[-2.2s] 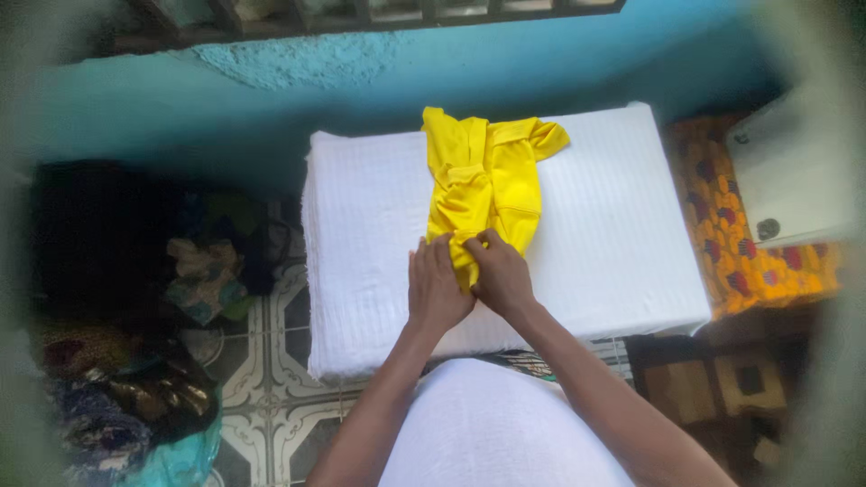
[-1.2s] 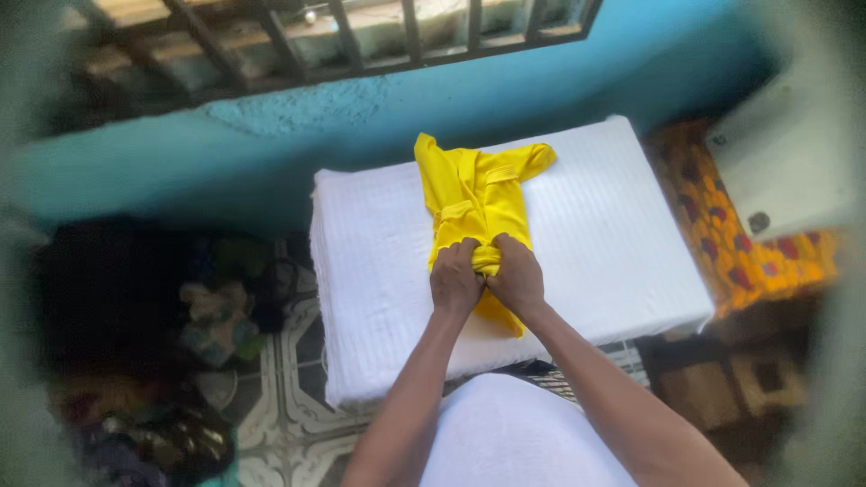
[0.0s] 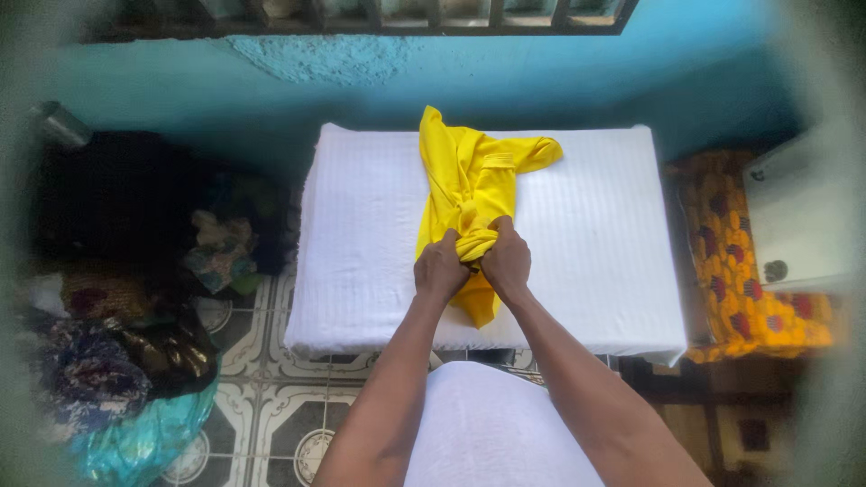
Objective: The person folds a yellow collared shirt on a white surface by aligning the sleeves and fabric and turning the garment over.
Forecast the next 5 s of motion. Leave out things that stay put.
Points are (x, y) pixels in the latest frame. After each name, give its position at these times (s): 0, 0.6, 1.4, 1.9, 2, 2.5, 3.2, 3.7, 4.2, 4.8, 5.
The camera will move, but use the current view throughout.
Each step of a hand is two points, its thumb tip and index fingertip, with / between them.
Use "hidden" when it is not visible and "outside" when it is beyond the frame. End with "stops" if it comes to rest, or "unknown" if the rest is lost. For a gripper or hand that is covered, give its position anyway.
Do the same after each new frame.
yellow collared shirt: (471, 203) (475, 199) (472, 206) (470, 213) (466, 216) (461, 218) (453, 242) (460, 209) (435, 216) (440, 222) (436, 226)
left hand: (464, 258)/(456, 240) (455, 232)/(442, 215) (448, 234)/(438, 225) (444, 222)/(470, 226) (432, 216)/(463, 218) (410, 210)/(436, 215) (385, 290)/(370, 287) (368, 167)/(369, 191) (348, 280)/(352, 295) (421, 261)/(393, 242) (474, 265)/(480, 257)
right hand: (484, 239)/(492, 224) (469, 252)/(477, 228) (475, 247)/(475, 235) (471, 249)/(497, 214) (478, 243)/(500, 213) (541, 213)/(531, 219) (534, 301)/(520, 318) (582, 194)/(569, 195) (586, 290)/(584, 287) (535, 285)/(554, 284) (528, 284)/(545, 277)

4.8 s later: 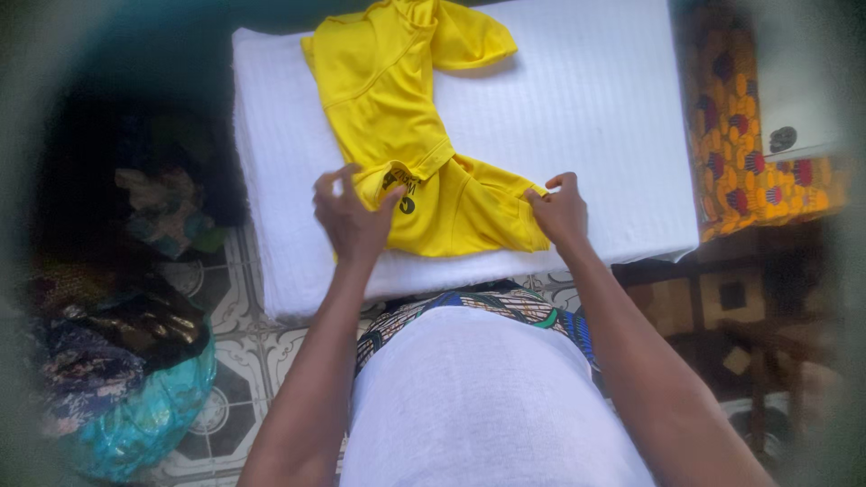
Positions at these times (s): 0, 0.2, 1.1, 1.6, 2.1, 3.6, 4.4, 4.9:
yellow collared shirt: (413, 135) (409, 137) (413, 139) (411, 140) (418, 137) (450, 125) (437, 133) (433, 135)
left hand: (397, 192)/(360, 174) (460, 185)/(466, 174) (461, 216)/(462, 167) (383, 220)/(340, 183) (374, 179)/(368, 174) (398, 112)/(371, 110) (438, 180)/(430, 168) (418, 155)/(399, 134)
right hand: (531, 193)/(552, 188) (522, 192)/(541, 180) (535, 201)/(532, 171) (550, 186)/(554, 171) (478, 189)/(494, 146) (508, 136)/(545, 121) (484, 214)/(482, 179) (458, 151)/(460, 120)

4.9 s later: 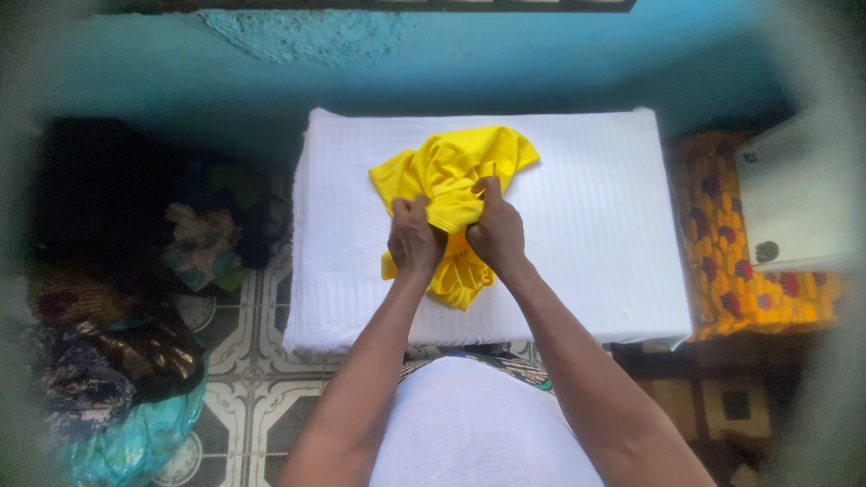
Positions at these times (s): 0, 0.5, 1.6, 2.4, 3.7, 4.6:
yellow collared shirt: (455, 200) (457, 195) (454, 197) (459, 201) (459, 198) (449, 219)
left hand: (440, 216)/(425, 196) (456, 238)/(441, 227) (453, 241)/(437, 223) (460, 240)/(454, 222) (448, 197)/(465, 199) (359, 237)/(371, 235)
right hand: (475, 215)/(479, 189) (475, 229)/(486, 212) (468, 257)/(470, 235) (480, 233)/(490, 222) (485, 211)/(488, 218) (570, 250)/(563, 226)

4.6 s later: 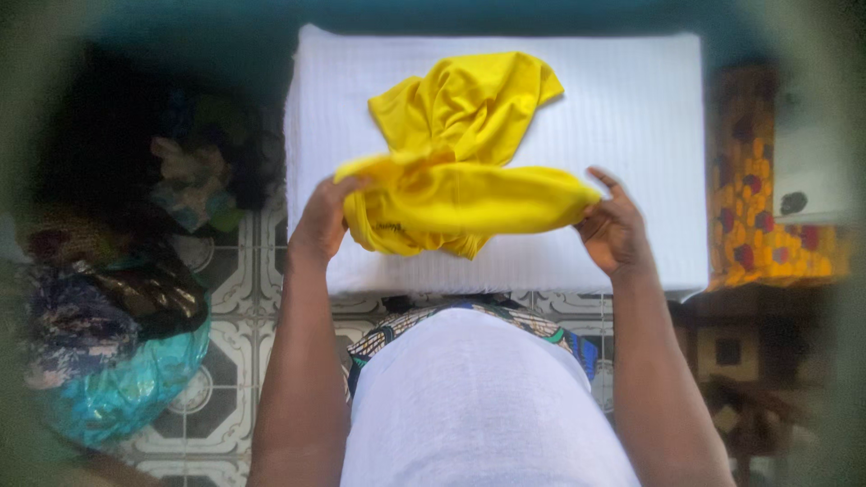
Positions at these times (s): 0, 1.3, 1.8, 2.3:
yellow collared shirt: (460, 162) (437, 120) (420, 166) (420, 166)
left hand: (359, 181)/(373, 178) (327, 116)/(348, 128) (361, 224)/(352, 217) (464, 252)/(469, 249)
right hand: (593, 203)/(588, 175) (642, 158)/(629, 163) (541, 243)/(544, 249) (525, 209)/(537, 201)

